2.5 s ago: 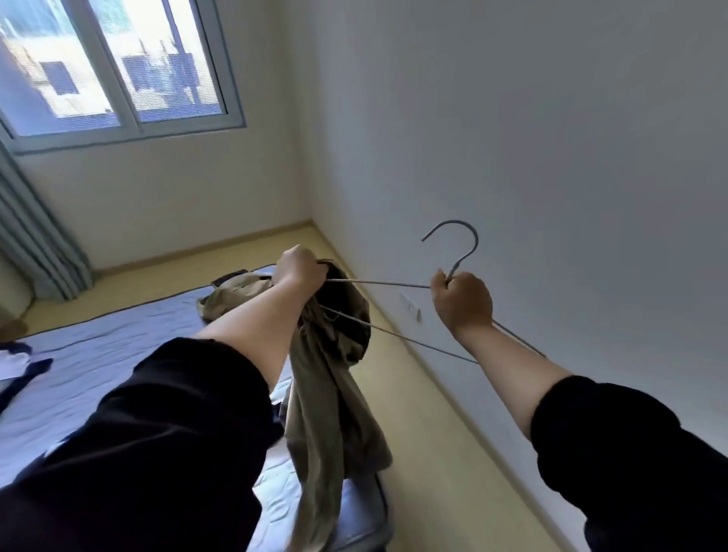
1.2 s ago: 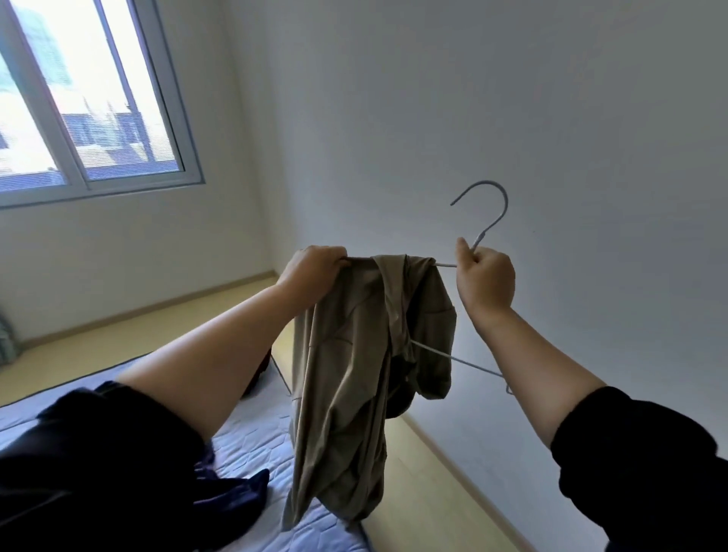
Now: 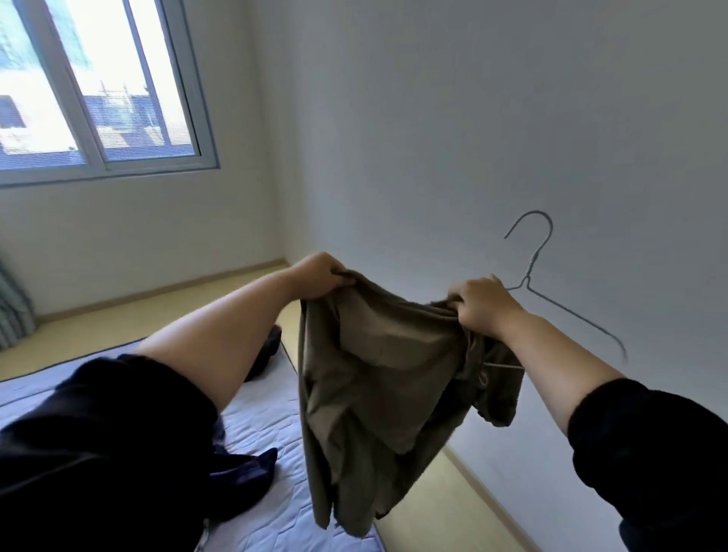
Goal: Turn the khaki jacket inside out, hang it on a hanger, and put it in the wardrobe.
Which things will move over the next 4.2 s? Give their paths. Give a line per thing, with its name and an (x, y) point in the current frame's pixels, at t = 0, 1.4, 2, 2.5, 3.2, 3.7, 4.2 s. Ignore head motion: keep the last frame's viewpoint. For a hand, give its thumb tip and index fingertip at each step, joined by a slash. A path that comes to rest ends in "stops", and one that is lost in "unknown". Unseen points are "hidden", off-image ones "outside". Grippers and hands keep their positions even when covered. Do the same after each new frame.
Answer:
khaki zip jacket: (381, 381) (367, 386) (363, 383) (345, 412) (372, 421) (364, 439) (380, 434)
white wire hanger: (526, 307) (449, 261) (449, 228) (358, 269) (351, 332) (347, 339) (363, 317)
left hand: (352, 279)/(340, 289) (370, 268)/(376, 274) (366, 253)/(364, 264) (305, 295)/(299, 311) (365, 347)/(370, 336) (352, 355)/(347, 357) (362, 330)/(368, 335)
right hand: (456, 301)/(454, 308) (458, 311)/(449, 321) (391, 346)/(388, 334) (461, 343)/(461, 347) (495, 313)/(481, 309) (519, 353)/(503, 357) (503, 345)/(490, 332)

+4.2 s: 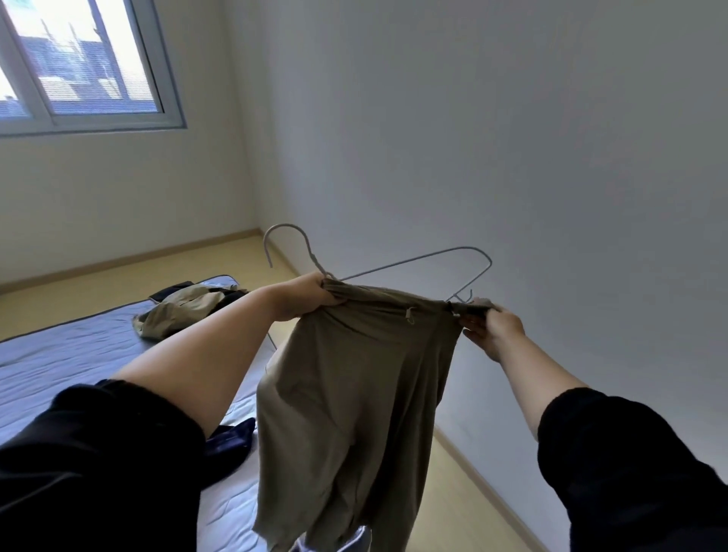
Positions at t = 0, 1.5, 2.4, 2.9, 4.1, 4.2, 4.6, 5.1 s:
khaki zip jacket: (358, 404) (368, 407) (375, 387) (369, 387) (402, 369) (401, 367) (390, 371) (414, 364)
white wire hanger: (341, 287) (348, 287) (351, 269) (359, 259) (422, 243) (419, 235) (410, 233) (440, 233)
left hand: (340, 301)/(346, 305) (329, 281)/(336, 288) (335, 276)/(348, 280) (342, 263)/(352, 264) (368, 260)/(359, 263) (369, 248)/(363, 252) (362, 239)/(354, 250) (339, 242)/(362, 224)
right hand: (482, 315)/(469, 303) (474, 273)/(470, 277) (427, 278)/(404, 261) (417, 268)/(422, 276) (452, 243)/(444, 239) (469, 229)/(459, 224) (465, 262)/(461, 251) (490, 239)/(483, 246)

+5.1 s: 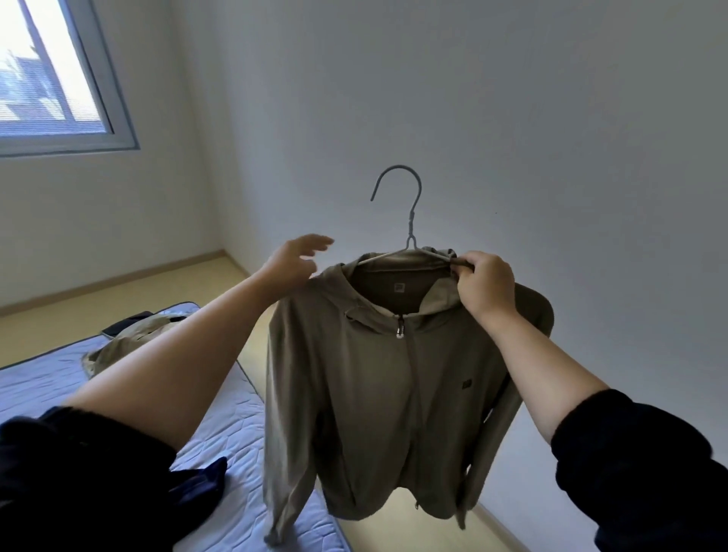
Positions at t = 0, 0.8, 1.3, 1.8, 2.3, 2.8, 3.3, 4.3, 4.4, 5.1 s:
khaki zip jacket: (392, 393) (416, 391) (424, 412) (511, 502) outside hidden hidden hidden hidden hidden
white wire hanger: (409, 255) (433, 248) (486, 275) (673, 381) hidden hidden hidden hidden hidden hidden
left hand: (307, 270)/(330, 250) (384, 255)/(378, 269) (428, 276)/(417, 290) (571, 352)/(545, 368) outside unknown
right hand: (459, 259)/(453, 266) (488, 253)/(487, 250) (549, 268)/(554, 261) outside unknown

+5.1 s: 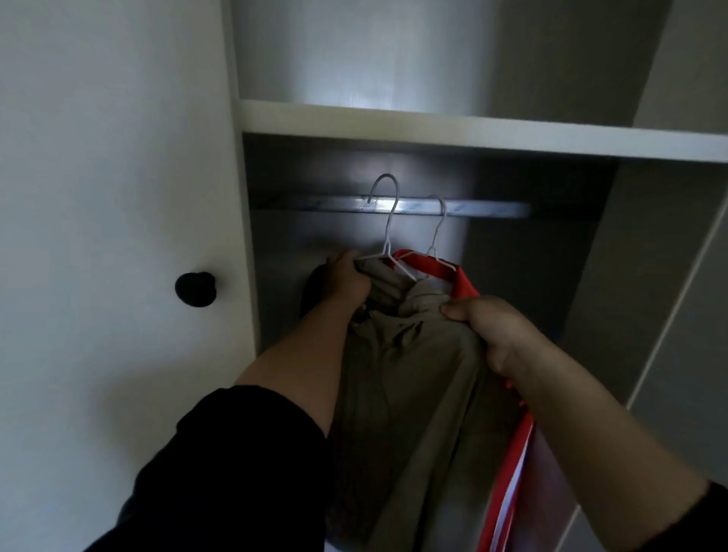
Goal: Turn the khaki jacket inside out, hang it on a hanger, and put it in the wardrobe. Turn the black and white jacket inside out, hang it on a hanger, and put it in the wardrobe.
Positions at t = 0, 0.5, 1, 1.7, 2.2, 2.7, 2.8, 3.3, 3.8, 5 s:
khaki zip jacket: (409, 410) (397, 411) (382, 414) (318, 367) (318, 367) hidden hidden hidden hidden hidden
white wire hanger: (387, 255) (372, 258) (365, 259) (346, 234) hidden hidden hidden hidden hidden hidden
left hand: (358, 273)/(365, 258) (362, 286)/(370, 281) (345, 306)/(346, 305) (518, 409)/(535, 333) unknown
right hand: (441, 314)/(439, 304) (401, 300)/(398, 295) (384, 310)/(385, 317) (599, 426)/(605, 378) unknown

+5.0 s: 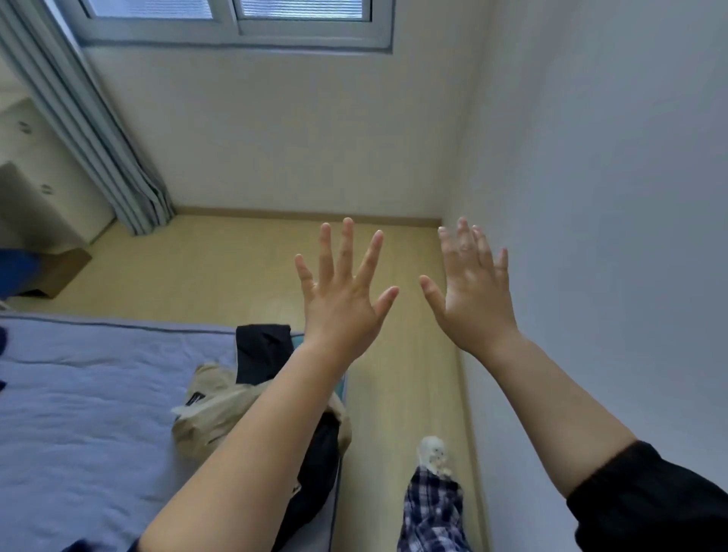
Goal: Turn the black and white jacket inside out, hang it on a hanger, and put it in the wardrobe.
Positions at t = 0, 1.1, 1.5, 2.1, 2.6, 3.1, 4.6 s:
left hand: (393, 285)/(372, 231) (204, 101)/(178, 82) (97, 102)/(64, 87) outside outside outside outside
right hand: (423, 276)/(444, 229) (217, 93)/(209, 81) (105, 97)/(85, 86) outside outside outside outside

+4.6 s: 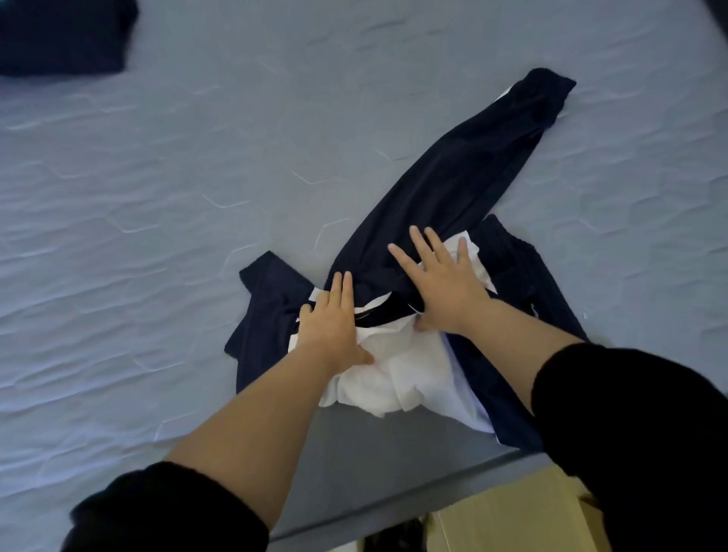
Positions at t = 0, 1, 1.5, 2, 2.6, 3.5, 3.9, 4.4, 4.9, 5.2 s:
black and white jacket: (409, 324) (256, 462) hidden hidden hidden hidden hidden hidden hidden outside
right hand: (413, 322)/(395, 238) outside unknown

